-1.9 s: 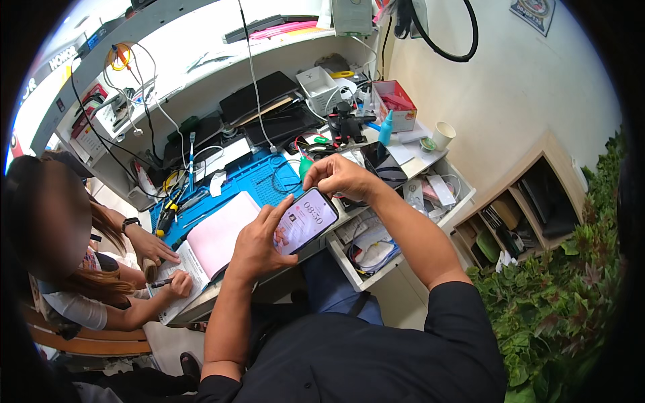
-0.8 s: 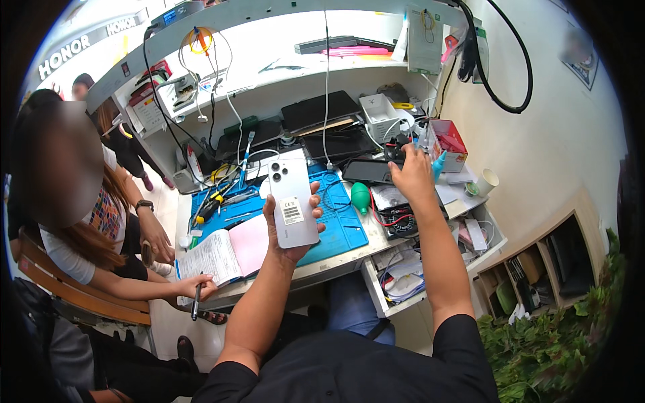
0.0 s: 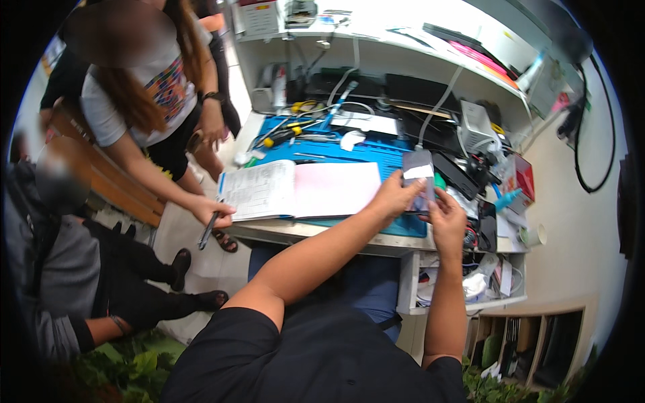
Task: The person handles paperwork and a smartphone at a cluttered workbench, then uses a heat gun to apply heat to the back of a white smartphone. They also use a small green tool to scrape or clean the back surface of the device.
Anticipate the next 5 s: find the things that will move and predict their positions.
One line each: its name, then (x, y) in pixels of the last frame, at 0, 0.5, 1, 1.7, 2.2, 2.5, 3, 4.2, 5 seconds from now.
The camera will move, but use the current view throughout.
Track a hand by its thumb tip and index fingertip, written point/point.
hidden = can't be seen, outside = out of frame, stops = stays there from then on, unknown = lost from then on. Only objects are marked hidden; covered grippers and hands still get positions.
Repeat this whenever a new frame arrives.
white smartphone: (418, 181) (412, 190) stops
black pen: (210, 229) (210, 229) (192, 230) (327, 157) (317, 159) stops
left hand: (425, 177)/(415, 175) (241, 246)/(216, 243) (202, 226)/(191, 224) (318, 157)/(320, 148) (215, 199)/(215, 193) (216, 199)/(220, 196) (225, 199)/(228, 195) (222, 206)/(225, 200) (224, 205)/(226, 200)
right hand: (431, 202)/(433, 189) (405, 208)/(411, 197) (280, 227)/(287, 192) (274, 229)/(282, 203) (246, 234)/(256, 213) (223, 226)/(237, 208) (225, 190)/(231, 197) (222, 198)/(231, 201) (230, 191)/(227, 168)

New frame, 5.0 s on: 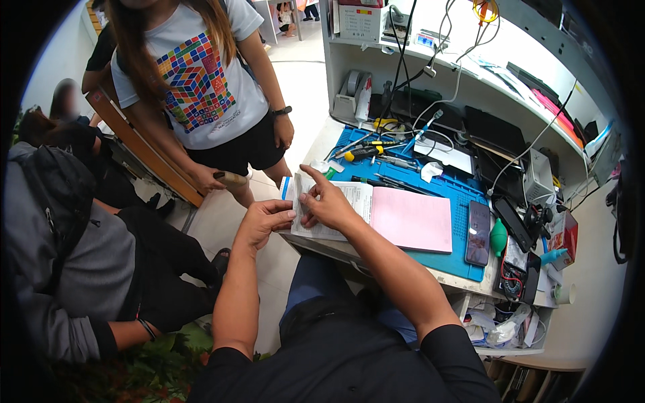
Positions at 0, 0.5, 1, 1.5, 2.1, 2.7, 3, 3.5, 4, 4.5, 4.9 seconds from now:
white receipt sheet: (331, 209) (332, 207) (325, 211) (327, 200) (333, 198) (328, 202) (329, 202) (336, 214) (337, 217) (335, 221) (333, 226)
left hand: (293, 211)/(295, 205) (294, 210)/(297, 204) (288, 202)/(284, 190) (295, 184)/(293, 182) (299, 181)/(296, 180) (303, 184)/(298, 185) (304, 181)/(297, 186) (310, 211)/(308, 210) (309, 229)/(305, 219) (309, 244)/(305, 228) (306, 251)/(302, 232)
right hand: (302, 198)/(302, 171) (307, 190)/(302, 179) (306, 177)/(303, 179) (365, 201)/(367, 183) (379, 193)/(376, 183) (380, 188)/(383, 186) stops

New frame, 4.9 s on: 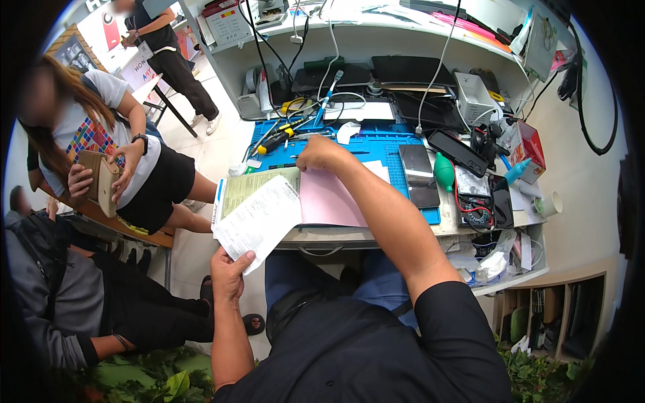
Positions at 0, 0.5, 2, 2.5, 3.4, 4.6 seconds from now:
receipt book with yellow cover: (301, 196) (301, 198) (302, 194) (303, 191) (304, 195) (346, 187)
white receipt sheet: (259, 222) (251, 232) (135, 228) (64, 172) (64, 172) hidden
left hand: (252, 253)/(245, 237) (248, 263)/(238, 247) (140, 254)/(140, 244) (221, 210)/(216, 203) (246, 222)/(225, 205) (303, 205)/(300, 197)
right hand: (303, 168)/(309, 167) (304, 169)/(309, 167) (287, 180)/(283, 165) (288, 177)/(285, 158) (391, 201)/(400, 173) (393, 171)/(389, 178)

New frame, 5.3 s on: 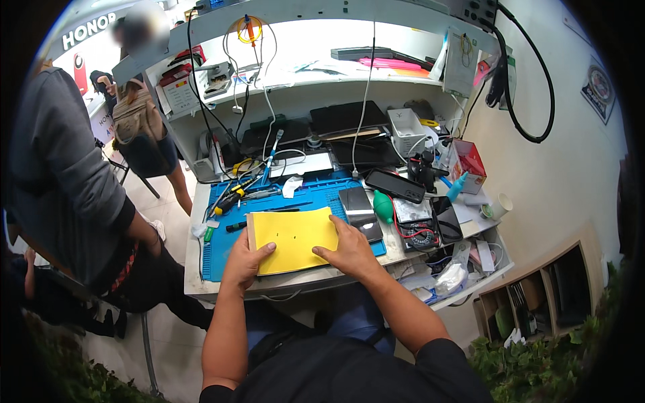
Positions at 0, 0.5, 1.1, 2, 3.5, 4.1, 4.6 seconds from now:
receipt book with yellow cover: (292, 241) (302, 244) (342, 228) (376, 56) (415, 54) stops
left hand: (273, 243)/(267, 228) (254, 257)/(249, 221) (310, 234)/(300, 204) (372, 49)/(372, 49) unknown
right hand: (316, 250)/(336, 214) (336, 276)/(313, 238) (370, 244)/(366, 225) (418, 308)/(432, 293) (365, 344)/(362, 339) (309, 353)/(310, 352) (296, 338)/(296, 333)

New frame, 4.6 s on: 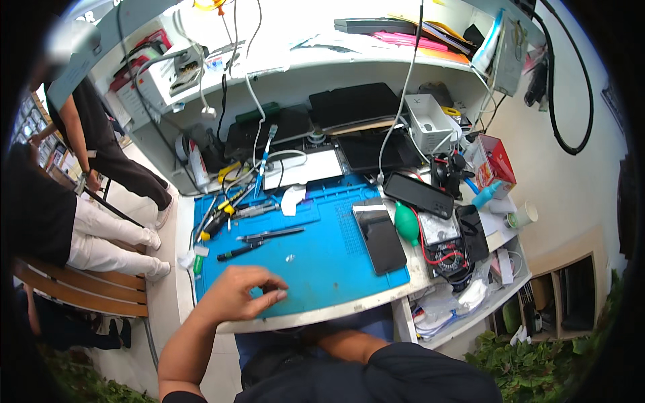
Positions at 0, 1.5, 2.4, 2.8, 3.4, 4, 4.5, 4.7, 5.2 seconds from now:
white smartphone: (379, 237) (394, 253) (362, 259) (353, 252) (357, 255) (357, 251) (363, 253) stops
black pen: (272, 235) (279, 232) (272, 260) (245, 190) (232, 205) (212, 233) (166, 193) (160, 149) hidden
black marker: (239, 252) (239, 252) (259, 265) hidden hidden (191, 231) (151, 191) (152, 156) hidden
left hand: (286, 297)/(284, 289) (271, 221)/(278, 210) (261, 271)/(251, 262) (239, 196)/(233, 188) (227, 205)/(228, 208) (201, 234)/(189, 193) (173, 190)/(145, 171) (172, 145)/(164, 142) (194, 108)/(190, 106)
right hand: (304, 347)/(304, 340) (408, 268)/(405, 261) (375, 278)/(371, 263) (364, 263)/(380, 248) (476, 253)/(489, 245) (338, 306)/(346, 285) (384, 295)/(390, 278) (387, 290)/(392, 272) (377, 290)/(391, 258)

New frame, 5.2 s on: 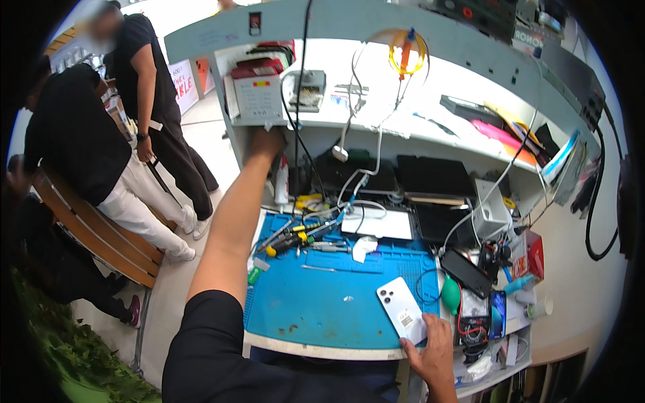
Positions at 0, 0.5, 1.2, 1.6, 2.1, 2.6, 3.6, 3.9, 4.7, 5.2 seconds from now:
white smartphone: (402, 311) (400, 306) (389, 315) (376, 312) (366, 314) (360, 317) stops
black smartphone: (498, 314) (498, 314) (498, 314) (498, 314) (498, 314) (498, 314) (509, 301) (506, 304) (463, 329) (415, 279)
left hand: (284, 125)/(279, 121) (275, 130)/(269, 123) (346, 297)/(345, 289) (319, 228)/(314, 225) (298, 264)/(293, 261) (290, 283)/(288, 279) (231, 283)/(233, 277) (231, 325)/(242, 318) (348, 231)/(343, 227) (325, 222)/(328, 217)
right hand: (407, 343)/(428, 319) (395, 328)/(420, 298) (398, 316)/(399, 312) (382, 316)/(384, 308) (368, 316)/(371, 305) (378, 338)/(372, 340) (498, 321)/(513, 302) (501, 321)/(513, 306) (447, 366)/(472, 321) (404, 306)/(406, 277)

